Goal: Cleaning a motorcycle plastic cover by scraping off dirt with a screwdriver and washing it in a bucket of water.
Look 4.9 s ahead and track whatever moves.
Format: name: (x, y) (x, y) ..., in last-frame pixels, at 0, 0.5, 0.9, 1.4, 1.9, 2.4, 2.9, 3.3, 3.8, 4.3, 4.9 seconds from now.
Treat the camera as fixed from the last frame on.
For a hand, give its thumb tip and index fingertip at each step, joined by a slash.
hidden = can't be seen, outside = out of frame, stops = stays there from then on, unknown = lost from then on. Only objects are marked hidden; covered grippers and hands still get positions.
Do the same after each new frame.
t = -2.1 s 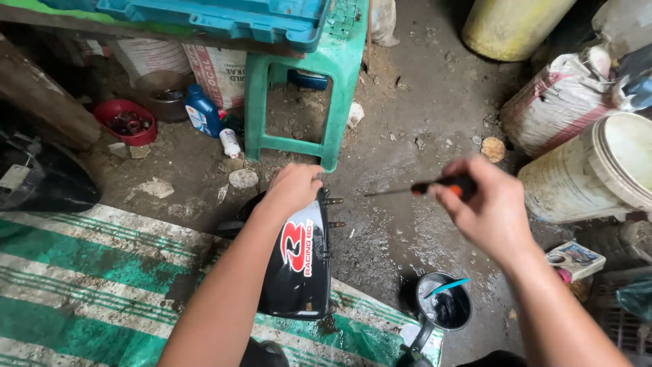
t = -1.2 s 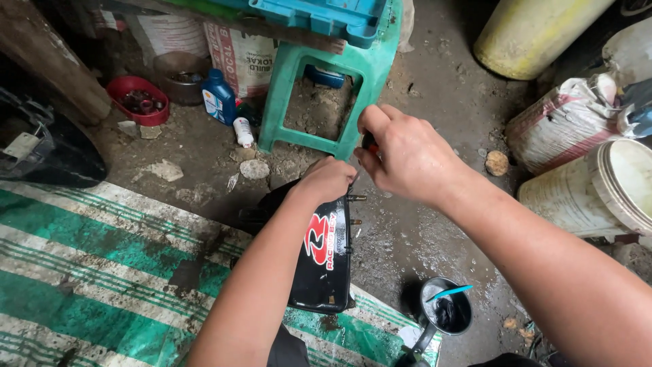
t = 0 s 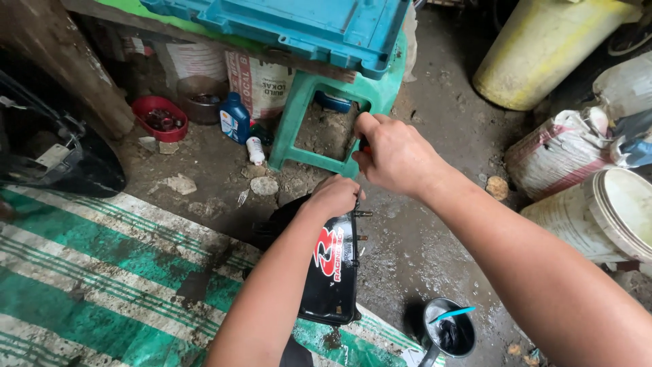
orange and black screwdriver: (364, 149) (360, 150) (355, 166) (355, 168) (355, 171) (354, 173) (358, 191) (358, 189) (358, 186) (358, 187) (356, 182)
left hand: (356, 190)/(354, 204) (352, 194)/(354, 199) (351, 193)/(348, 204) (350, 188)/(346, 200) (367, 186)/(357, 162) (363, 177)/(359, 167) (337, 225)/(333, 194) stops
right hand: (362, 158)/(364, 138) (361, 158)/(363, 139) (353, 172)/(355, 155) (343, 175)/(359, 157) (357, 145)/(370, 144) (363, 141)/(368, 147) (337, 160)/(363, 144) (345, 155)/(334, 145) (351, 153)/(358, 157) (348, 151)/(347, 145) (339, 152)/(359, 141)

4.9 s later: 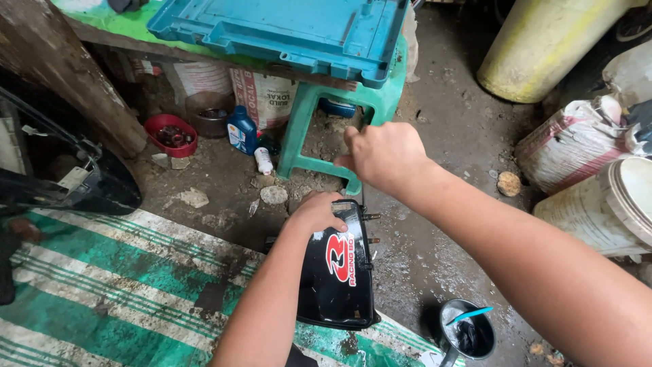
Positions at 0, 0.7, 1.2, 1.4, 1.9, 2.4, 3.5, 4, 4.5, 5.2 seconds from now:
orange and black screwdriver: (363, 188) (363, 192) (361, 192) (367, 196) (480, 222) (424, 279) (409, 277) (432, 271) (443, 277) (437, 267)
black plastic motorcycle cover with red Racing Boy sticker: (336, 264) (333, 264) (326, 262) (329, 263) (382, 262) (331, 264) (339, 256) stops
left hand: (345, 231)/(341, 201) (344, 228)/(340, 200) (332, 230)/(325, 213) (337, 236)/(330, 217) (377, 231)/(343, 193) (332, 247)/(302, 206) (337, 253)/(312, 206) (346, 253)/(323, 210) (354, 256)/(331, 213) (354, 258)/(330, 213)
right hand: (344, 159)/(364, 147) (345, 168)/(360, 153) (347, 162)/(359, 158) (363, 182)/(365, 164) (531, 258)/(496, 232) (443, 324)/(448, 293) (422, 317)/(426, 289) (443, 301)/(444, 273) (458, 313)/(460, 292) (474, 282)/(466, 297)

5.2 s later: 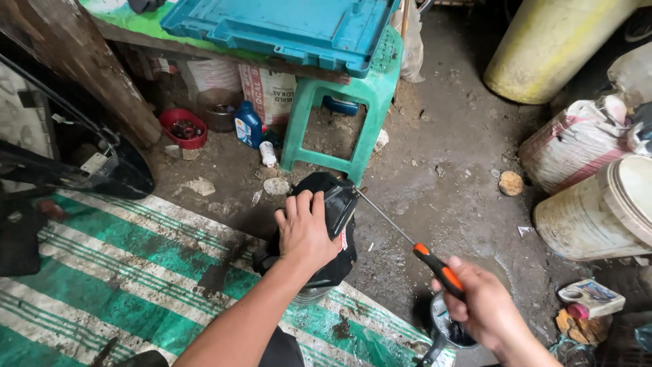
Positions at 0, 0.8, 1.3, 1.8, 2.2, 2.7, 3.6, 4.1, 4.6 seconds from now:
orange and black screwdriver: (418, 247) (424, 248) (424, 247) (420, 249) (423, 250) (432, 238) (448, 229) (392, 237) (383, 246)
black plastic motorcycle cover with red Racing Boy sticker: (324, 227) (325, 228) (325, 228) (325, 227) (326, 229) (332, 222) (329, 225) (324, 234) (330, 242)
left hand: (341, 237)/(319, 194) (343, 238)/(321, 194) (344, 238)/(321, 194) (344, 240)/(323, 193) (345, 243)/(325, 195) (345, 234)/(325, 192) (308, 226)/(258, 234) (318, 248)/(270, 266) (322, 239)/(270, 218)
right hand: (452, 260)/(444, 274) (444, 281)/(449, 259) (442, 282)/(447, 258) (448, 270)/(450, 282) (441, 279)/(444, 261) (453, 269)/(471, 283) (462, 253)/(458, 262) (391, 251)/(388, 251) (378, 260)/(378, 260)

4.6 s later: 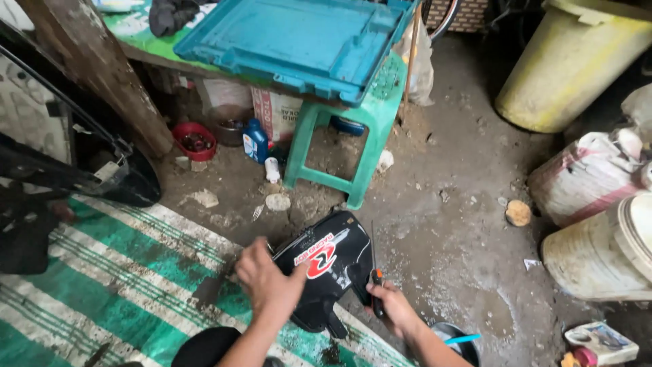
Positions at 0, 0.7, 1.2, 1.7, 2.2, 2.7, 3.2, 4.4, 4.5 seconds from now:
orange and black screwdriver: (375, 273) (384, 280) (387, 276) (391, 271) (391, 272) (389, 276) (392, 275) (416, 258) (415, 258)
black plastic motorcycle cover with red Racing Boy sticker: (322, 265) (319, 271) (315, 264) (311, 245) (311, 247) stops
left hand: (309, 263)/(260, 238) (347, 72)/(332, 69) (369, 82)/(377, 99) (370, 268)/(378, 247) (373, 268)/(371, 258) (375, 270)/(374, 255) (338, 277)/(357, 228) (344, 279)/(358, 228) (343, 280)/(358, 228)
right hand: (368, 288)/(368, 287) (378, 292)/(376, 296) (376, 292)/(380, 289) (379, 286)/(383, 287) (378, 285)/(378, 286) (378, 290)/(378, 289) (380, 291)/(380, 286) (438, 256)/(425, 252) (433, 257)/(426, 253)

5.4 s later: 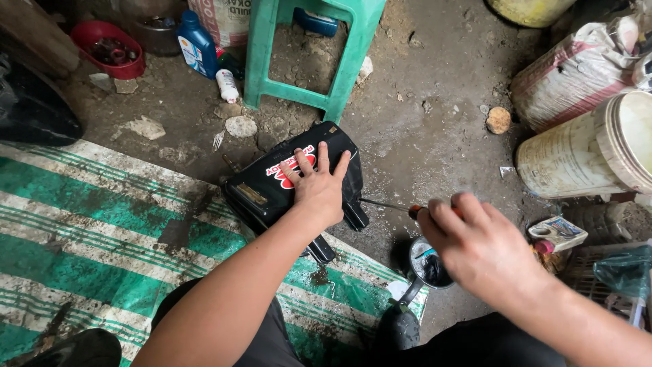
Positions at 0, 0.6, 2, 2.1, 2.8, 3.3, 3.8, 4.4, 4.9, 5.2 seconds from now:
orange and black screwdriver: (415, 212) (408, 172) (415, 175) (416, 177) (414, 178) (417, 176) (416, 180) (414, 176) (407, 179) (414, 182)
left hand: (330, 213)/(346, 154) (330, 212)/(345, 154) (328, 212)/(345, 155) (327, 211)/(345, 154) (327, 211)/(343, 154) (327, 211)/(343, 155) (325, 210)/(344, 154) (327, 210)/(342, 154) (389, 234)/(360, 230) (371, 227)/(351, 218)
right hand: (443, 228)/(425, 209) (420, 151)/(427, 141) (436, 164)/(431, 150) (428, 160)/(445, 145) (420, 168)/(441, 153) (434, 176)/(435, 145) (433, 177)/(429, 159) (425, 162)/(438, 155) (420, 174)/(423, 149) (425, 178)/(427, 162)

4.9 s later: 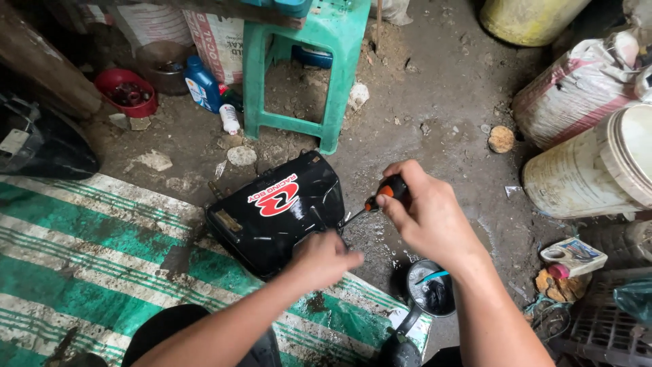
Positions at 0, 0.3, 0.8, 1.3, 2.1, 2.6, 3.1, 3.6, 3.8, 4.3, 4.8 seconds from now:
orange and black screwdriver: (371, 205) (377, 208) (385, 247) (386, 263) (385, 272) (387, 279) (386, 282) (391, 282) (391, 285) (385, 289) (384, 285)
black plastic motorcycle cover with red Racing Boy sticker: (279, 211) (281, 214) (282, 220) (289, 220) (294, 220) (293, 222) stops
left hand: (367, 259)/(343, 255) (357, 252)/(340, 242) (351, 255)/(336, 240) (357, 256)/(348, 240) (356, 257)/(344, 244) (356, 261)/(345, 248) (355, 260)/(344, 249) (353, 260)/(343, 251) (354, 263)/(342, 250) (351, 262)/(340, 250) (348, 262)/(338, 256)
right hand: (383, 200)/(385, 176) (387, 204)/(388, 189) (385, 266)/(420, 249) (397, 276)/(421, 264) (416, 301)/(409, 280) (426, 316)/(402, 286) (408, 314)/(397, 288) (410, 318)/(406, 296) (400, 296)/(418, 299) (408, 318)/(397, 289) (406, 314)/(394, 283)

